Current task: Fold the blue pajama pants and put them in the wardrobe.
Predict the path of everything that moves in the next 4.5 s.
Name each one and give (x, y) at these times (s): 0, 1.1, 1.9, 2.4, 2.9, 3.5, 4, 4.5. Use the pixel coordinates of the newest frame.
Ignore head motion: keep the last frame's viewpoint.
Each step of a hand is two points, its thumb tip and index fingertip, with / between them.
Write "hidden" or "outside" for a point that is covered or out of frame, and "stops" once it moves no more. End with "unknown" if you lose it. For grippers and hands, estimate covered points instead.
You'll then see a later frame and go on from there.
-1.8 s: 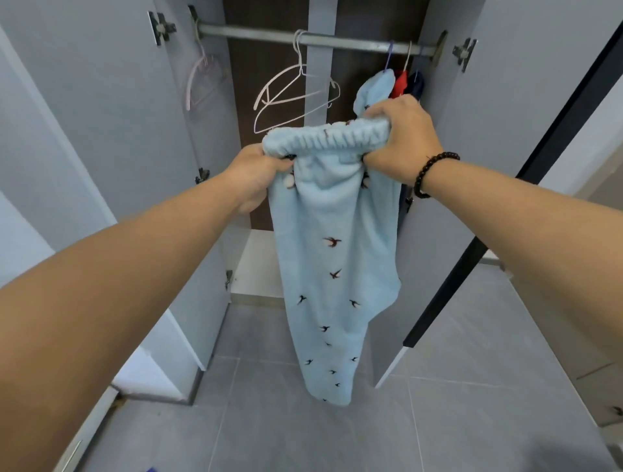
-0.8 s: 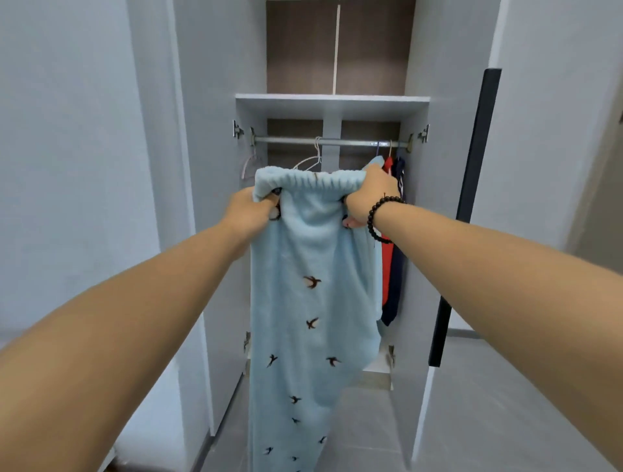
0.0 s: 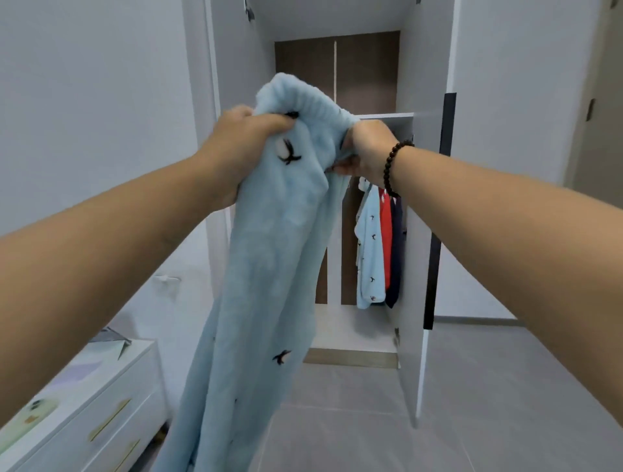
light blue fleece pajama pants: (268, 282) outside outside outside outside outside outside outside
left hand: (294, 125)/(293, 128) outside outside outside/(368, 471) outside outside (223, 410)/(237, 406) outside
right hand: (350, 152)/(335, 144) (605, 386)/(615, 384) (611, 305)/outside (363, 336)/(381, 338) (214, 429)/(231, 410) (225, 460)/(238, 439) (298, 410)/(300, 407) (366, 432)/(362, 435)

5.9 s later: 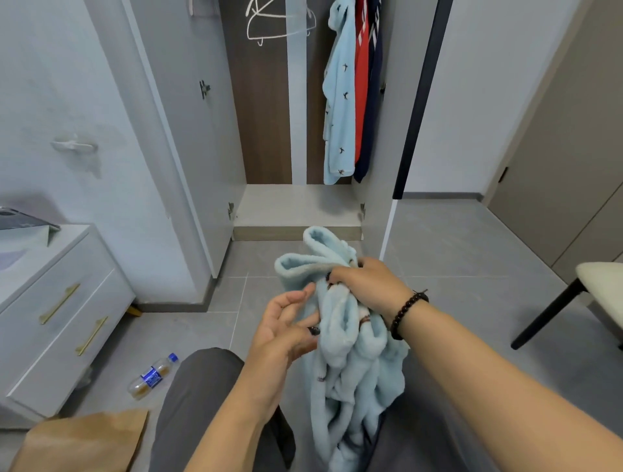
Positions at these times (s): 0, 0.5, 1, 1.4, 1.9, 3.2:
light blue fleece pajama pants: (349, 346) (243, 228) (305, 332) (326, 406) (337, 435) (333, 384)
left hand: (315, 337)/(312, 297) (268, 268)/(194, 214) (397, 372)/(419, 317) (476, 470)/(462, 429) (339, 381)/(311, 339) (225, 338)/(240, 348)
right hand: (330, 277)/(331, 279) (241, 149)/(243, 153) (455, 271)/(457, 270) (471, 364)/(475, 370) (361, 378)/(362, 340) (458, 337)/(444, 331)

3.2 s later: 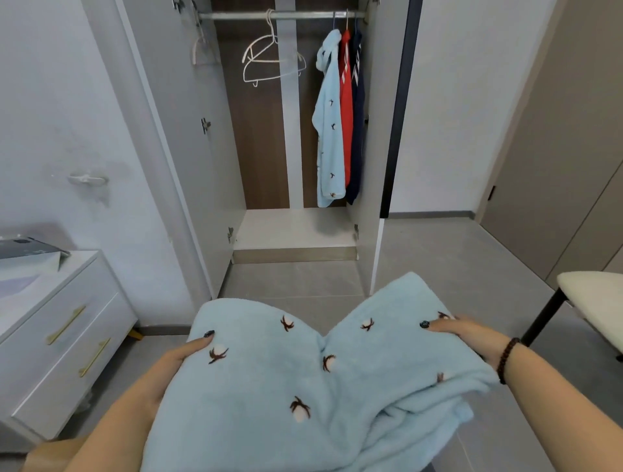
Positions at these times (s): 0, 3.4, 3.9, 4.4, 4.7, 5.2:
light blue fleece pajama pants: (311, 384) hidden outside outside outside outside
right hand: (421, 337)/(414, 334) (334, 86)/(319, 100) outside outside outside outside

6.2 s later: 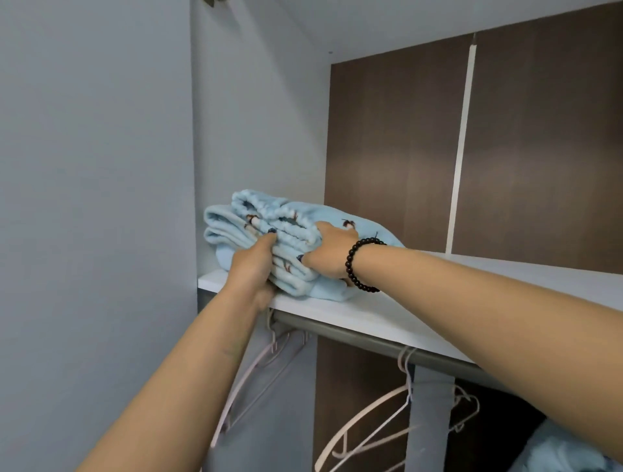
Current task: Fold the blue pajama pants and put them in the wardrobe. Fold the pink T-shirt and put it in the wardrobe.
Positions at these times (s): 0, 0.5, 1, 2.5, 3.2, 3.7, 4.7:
light blue fleece pajama pants: (292, 241) (312, 242) (349, 281) (349, 281) hidden hidden hidden
left hand: (275, 234)/(285, 242) (303, 264)/(300, 264) (245, 451)/(228, 380) unknown
right hand: (301, 251)/(307, 229) (332, 263)/(331, 231) (331, 425)/(314, 371) unknown

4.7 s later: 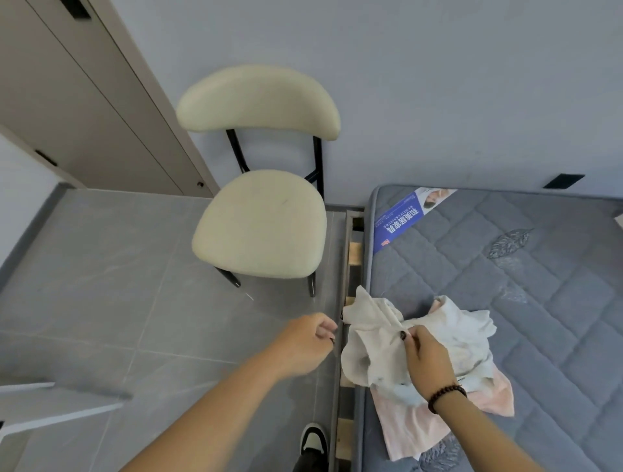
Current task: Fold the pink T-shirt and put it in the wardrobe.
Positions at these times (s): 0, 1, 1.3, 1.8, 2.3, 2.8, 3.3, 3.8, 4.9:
white garment: (414, 346) (233, 393) (154, 364) (187, 364) (264, 350) (307, 313) (470, 212) (499, 328) hidden
pink T-shirt with puppy print: (428, 417) (428, 417) (428, 417) (428, 417) (428, 417) (424, 373) (431, 424) outside hidden
left hand: (327, 337)/(338, 327) (264, 405)/(263, 297) (188, 333)/(185, 325) (183, 341)/(191, 342) (259, 348)/(263, 352) (311, 311)/(312, 314) (477, 199)/(463, 205) (328, 270)/(334, 255) outside
right hand: (405, 333)/(405, 348) (113, 100)/(153, 172) (146, 220)/(152, 247) (294, 359)/(295, 355) (377, 369)/(375, 332) (376, 376)/(384, 374) (409, 374)/(436, 385) (354, 308)/(364, 331) outside

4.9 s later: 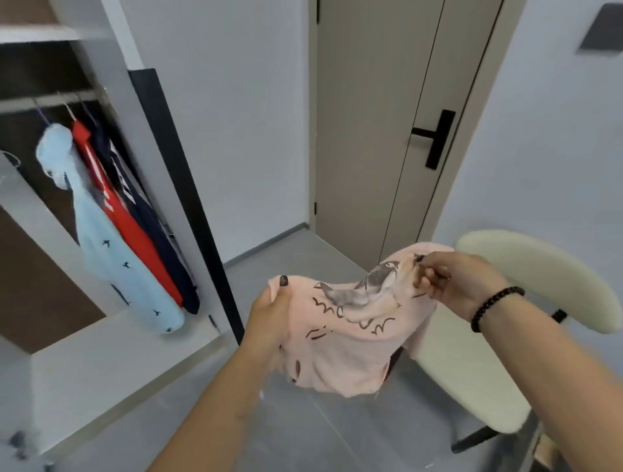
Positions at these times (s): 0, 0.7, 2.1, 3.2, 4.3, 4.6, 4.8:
pink T-shirt with puppy print: (350, 326) (315, 361) outside hidden hidden hidden hidden
left hand: (287, 280)/(298, 285) (282, 242)/(300, 245) unknown
right hand: (418, 265)/(420, 262) (317, 299)/(343, 291) outside unknown

